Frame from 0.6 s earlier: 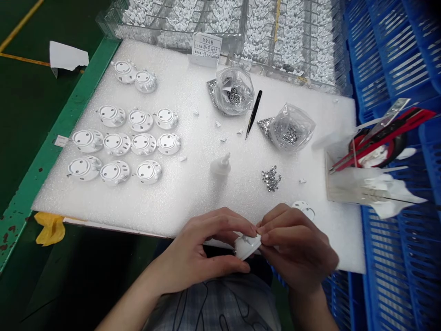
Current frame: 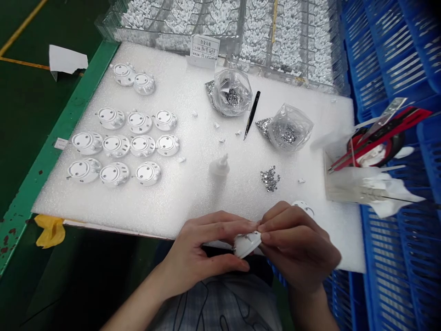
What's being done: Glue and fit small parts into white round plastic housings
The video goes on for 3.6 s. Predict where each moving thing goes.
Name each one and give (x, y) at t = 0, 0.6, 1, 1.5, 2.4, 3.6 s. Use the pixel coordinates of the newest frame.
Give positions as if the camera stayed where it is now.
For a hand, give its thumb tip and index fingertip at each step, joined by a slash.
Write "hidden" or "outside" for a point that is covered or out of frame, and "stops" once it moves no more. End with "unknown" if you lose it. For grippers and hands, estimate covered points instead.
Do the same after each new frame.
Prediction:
white round plastic housing: (247, 245) (246, 247) (245, 250) (244, 252) (243, 255) (243, 246)
left hand: (257, 272)/(262, 232) (255, 275)/(267, 238) (256, 282)/(267, 247) (256, 287)/(266, 251) (255, 287)/(268, 251) (250, 268)/(257, 235)
right hand: (256, 235)/(261, 245) (255, 238)/(260, 249) (250, 244)/(258, 253) (251, 246)/(258, 251) (254, 244)/(258, 249) (256, 237)/(255, 241)

